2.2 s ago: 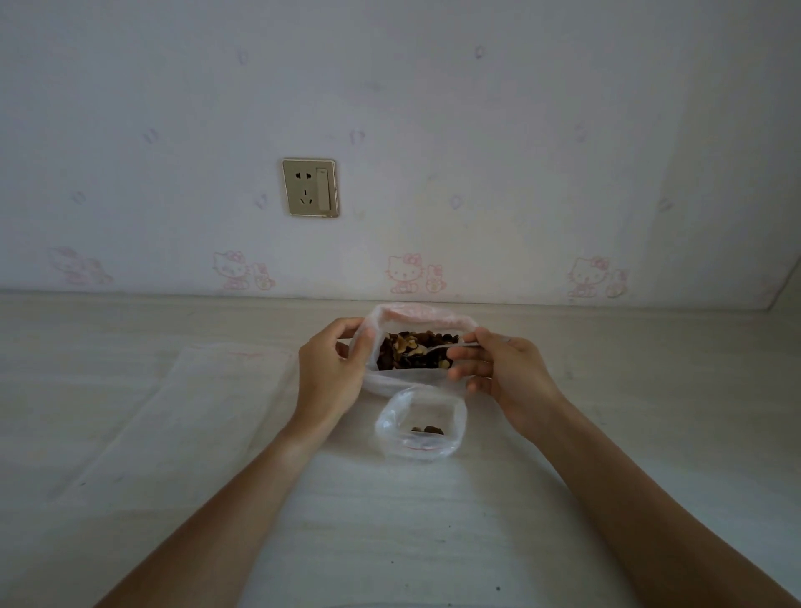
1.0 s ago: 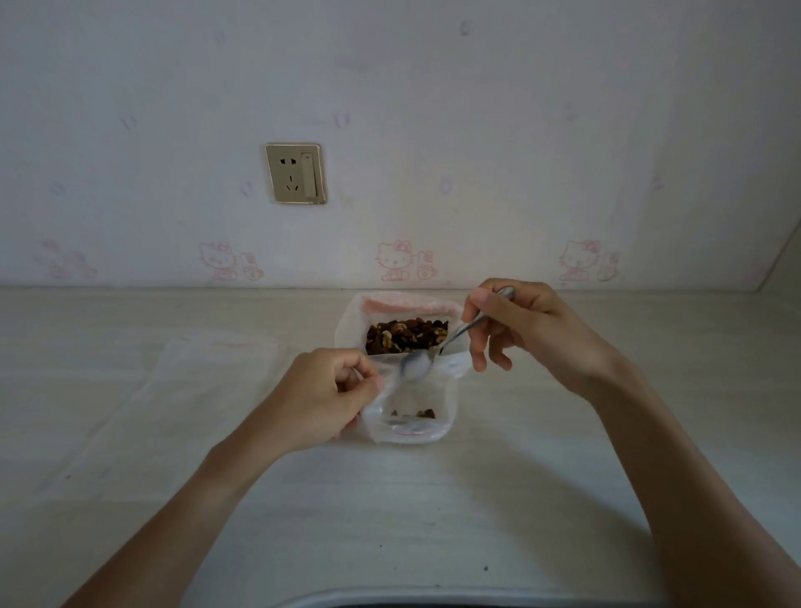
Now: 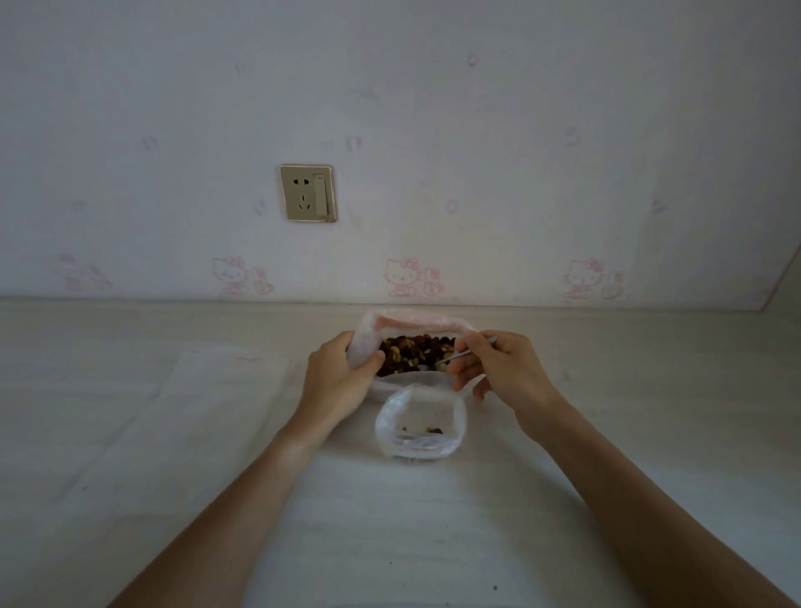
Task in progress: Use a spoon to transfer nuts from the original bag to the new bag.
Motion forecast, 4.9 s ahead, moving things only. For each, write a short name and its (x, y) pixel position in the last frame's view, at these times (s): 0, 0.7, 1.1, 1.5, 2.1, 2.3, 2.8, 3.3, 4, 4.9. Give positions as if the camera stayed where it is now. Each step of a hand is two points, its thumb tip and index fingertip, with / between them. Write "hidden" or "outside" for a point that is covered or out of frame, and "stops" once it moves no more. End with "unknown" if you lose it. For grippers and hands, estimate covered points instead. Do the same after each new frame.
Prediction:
metal spoon: (458, 355) (461, 347) (465, 330) (468, 364) (470, 354) (459, 344) (477, 346) (462, 355) (455, 350) (456, 369)
left hand: (380, 350)/(373, 357) (379, 335)/(382, 342) (370, 330)/(356, 335) (407, 396)/(397, 400) (396, 393)/(397, 398) (390, 374)/(381, 394) (394, 357)/(359, 380) (387, 374)/(383, 364) (385, 353)/(385, 362) (399, 392)/(400, 397)
right hand: (469, 335)/(457, 354) (486, 332)/(469, 345) (502, 308)/(481, 327) (492, 316)/(481, 346) (497, 296)/(486, 337) (493, 300)/(479, 329) (502, 304)/(488, 335) (482, 329)/(466, 351) (490, 333)/(470, 348) (480, 309)/(469, 349)

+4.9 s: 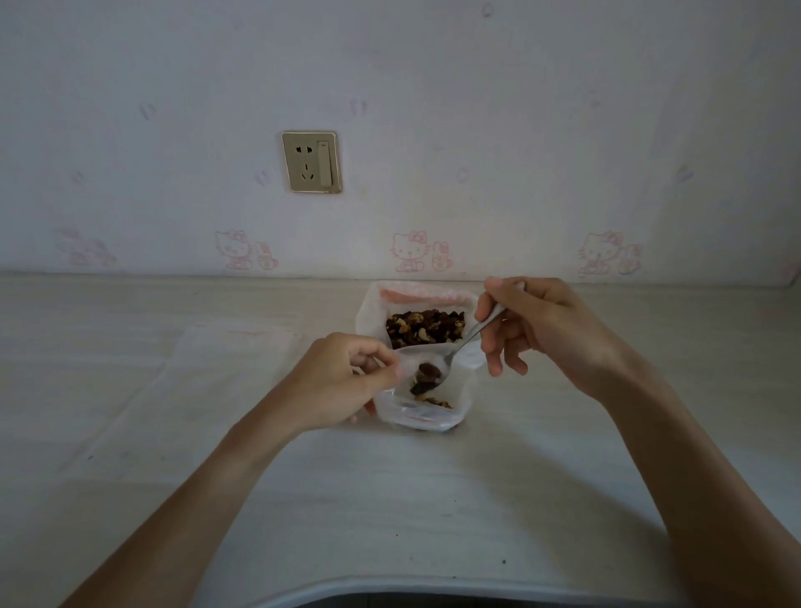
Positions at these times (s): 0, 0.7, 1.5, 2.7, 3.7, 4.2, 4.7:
metal spoon: (466, 341) (469, 315) (464, 325) (479, 301) (477, 328) (484, 311) (466, 333)
left hand: (405, 365)/(406, 371) (388, 346)/(379, 376) (387, 303)/(380, 329) (380, 313)/(375, 318) (403, 359)/(405, 369) (378, 320)/(351, 326) (391, 345)/(378, 315)
right hand: (492, 278)/(480, 320) (513, 275)/(495, 302) (480, 304)/(465, 325) (520, 276)/(495, 296) (515, 249)/(501, 299) (522, 262)/(501, 299) (490, 296)/(474, 325)

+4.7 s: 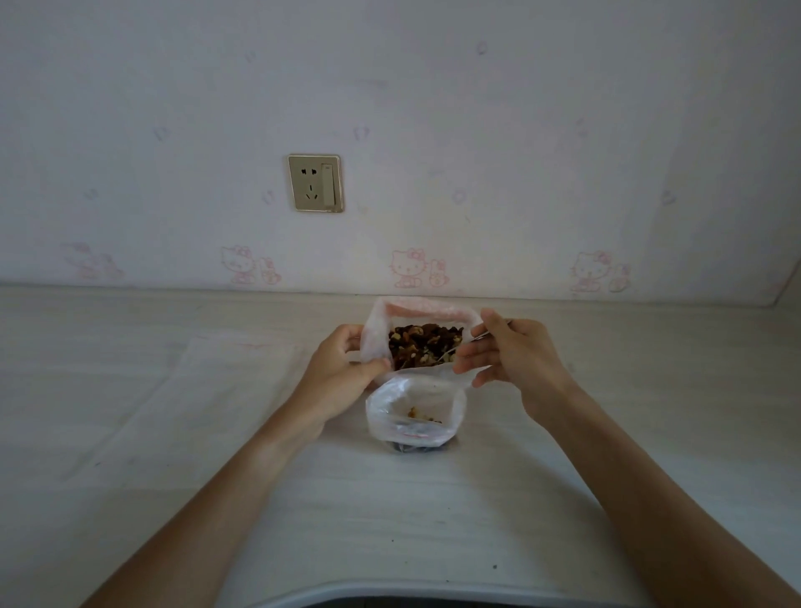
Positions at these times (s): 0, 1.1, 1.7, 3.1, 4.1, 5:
metal spoon: (461, 347) (463, 319) (448, 363) (453, 347) (451, 334) (464, 361)
left hand: (389, 358)/(377, 329) (370, 337)/(350, 343) (404, 379)/(406, 388) (381, 361)/(382, 347) (387, 338)/(387, 338) (403, 392)/(400, 397)
right hand: (484, 312)/(468, 340) (512, 291)/(488, 313) (473, 288)/(461, 337) (471, 316)/(460, 343) (480, 318)/(461, 331) (484, 295)/(473, 336)

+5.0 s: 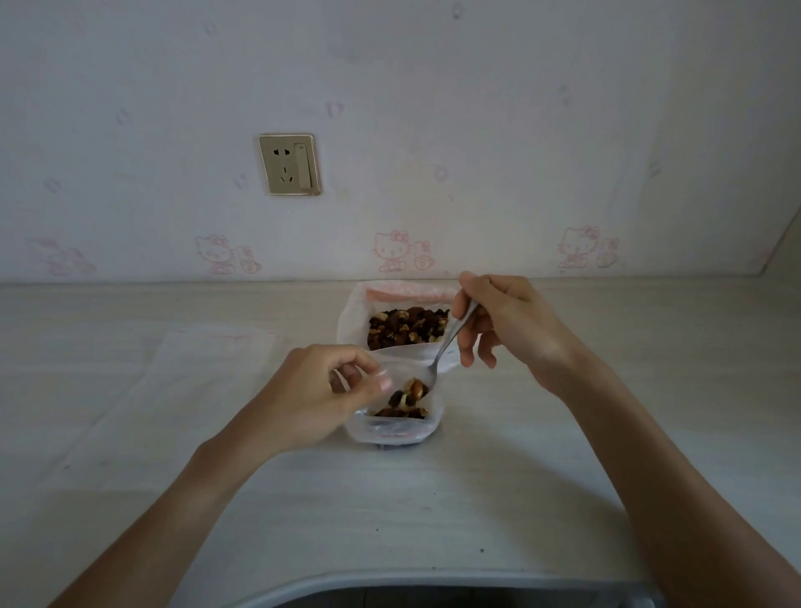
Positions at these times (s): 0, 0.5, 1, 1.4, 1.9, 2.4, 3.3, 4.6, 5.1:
metal spoon: (448, 342) (453, 342) (453, 314) (434, 325) (425, 329) (429, 329) (447, 304) (439, 312) (428, 322)
left hand: (386, 378)/(383, 383) (382, 369)/(385, 376) (347, 317)/(341, 328) (367, 326)/(356, 339) (358, 334)/(356, 346) (360, 337)/(367, 333) (356, 311)/(345, 312) (363, 358)/(370, 371) (373, 309)/(356, 333)
right hand: (466, 273)/(456, 317) (466, 260)/(465, 316) (497, 272)/(471, 301) (467, 285)/(448, 316) (440, 311)/(430, 325) (443, 317)/(432, 326) (485, 289)/(461, 298) (472, 262)/(461, 294) (463, 290)/(447, 312)

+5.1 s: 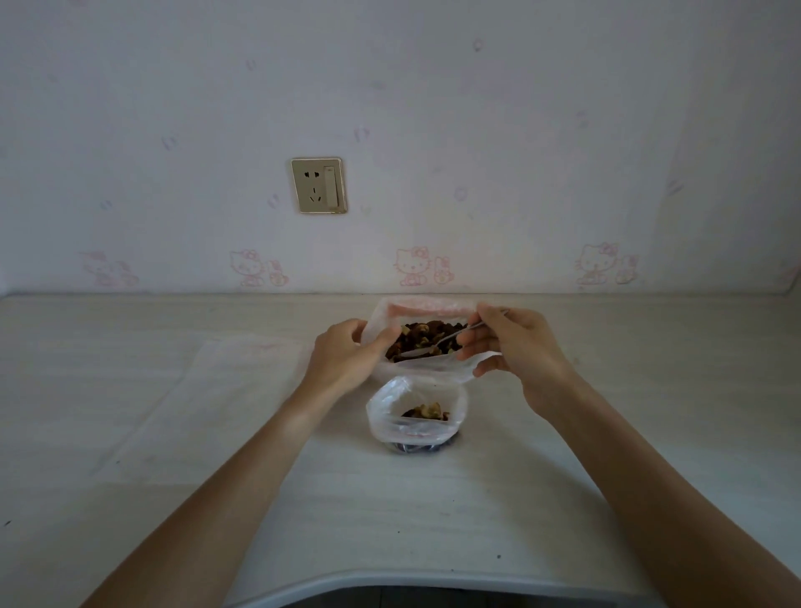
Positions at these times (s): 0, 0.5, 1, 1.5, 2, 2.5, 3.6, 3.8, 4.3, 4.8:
metal spoon: (448, 336) (440, 349) (443, 343) (454, 327) (469, 319) (473, 360) (441, 347) stops
left hand: (395, 323)/(378, 345) (377, 341)/(383, 345) (387, 326)/(392, 342) (382, 320)/(388, 330) (374, 340)/(369, 353) (402, 386)/(408, 392) (384, 362)/(378, 340) (377, 357)/(380, 346) (378, 356)/(383, 344) (380, 352)/(389, 337)
right hand: (481, 306)/(466, 327) (460, 323)/(449, 340) (452, 333)/(441, 338) (485, 312)/(466, 324) (507, 284)/(492, 305) (475, 291)/(485, 334) (471, 310)/(461, 333) (461, 316)/(453, 341) (453, 331)/(444, 350) (453, 332)/(442, 346)

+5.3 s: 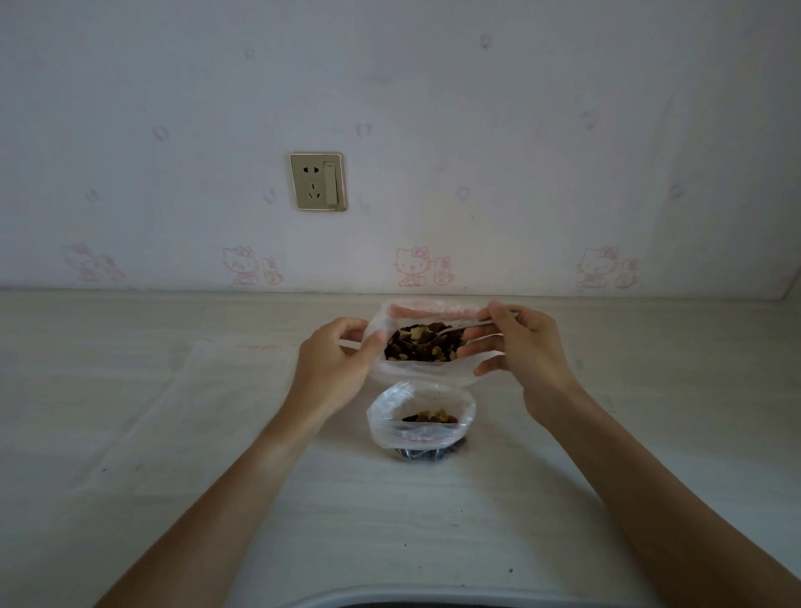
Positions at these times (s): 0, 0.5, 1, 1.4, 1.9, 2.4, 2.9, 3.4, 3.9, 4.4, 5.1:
metal spoon: (463, 326) (469, 334) (450, 362) (461, 326) (447, 351) (444, 347) (445, 341) (461, 319) (477, 334) (476, 366) (460, 337)
left hand: (379, 327)/(373, 321) (396, 386)/(392, 398) (394, 380)/(396, 388) (374, 359)/(367, 377) (380, 336)/(378, 336) (376, 334)/(379, 330) (377, 323)/(382, 320) (375, 323)/(369, 313) (396, 366)/(386, 387) (404, 379)/(408, 389) (366, 337)/(347, 353)
right hand: (495, 304)/(474, 321) (503, 285)/(487, 315) (462, 310)/(456, 344) (501, 279)/(484, 310) (467, 328)/(455, 346) (462, 334)/(450, 345) (465, 332)/(453, 338) (499, 306)/(482, 314) (512, 289)/(499, 312) (476, 298)/(482, 338) (501, 303)/(481, 324)

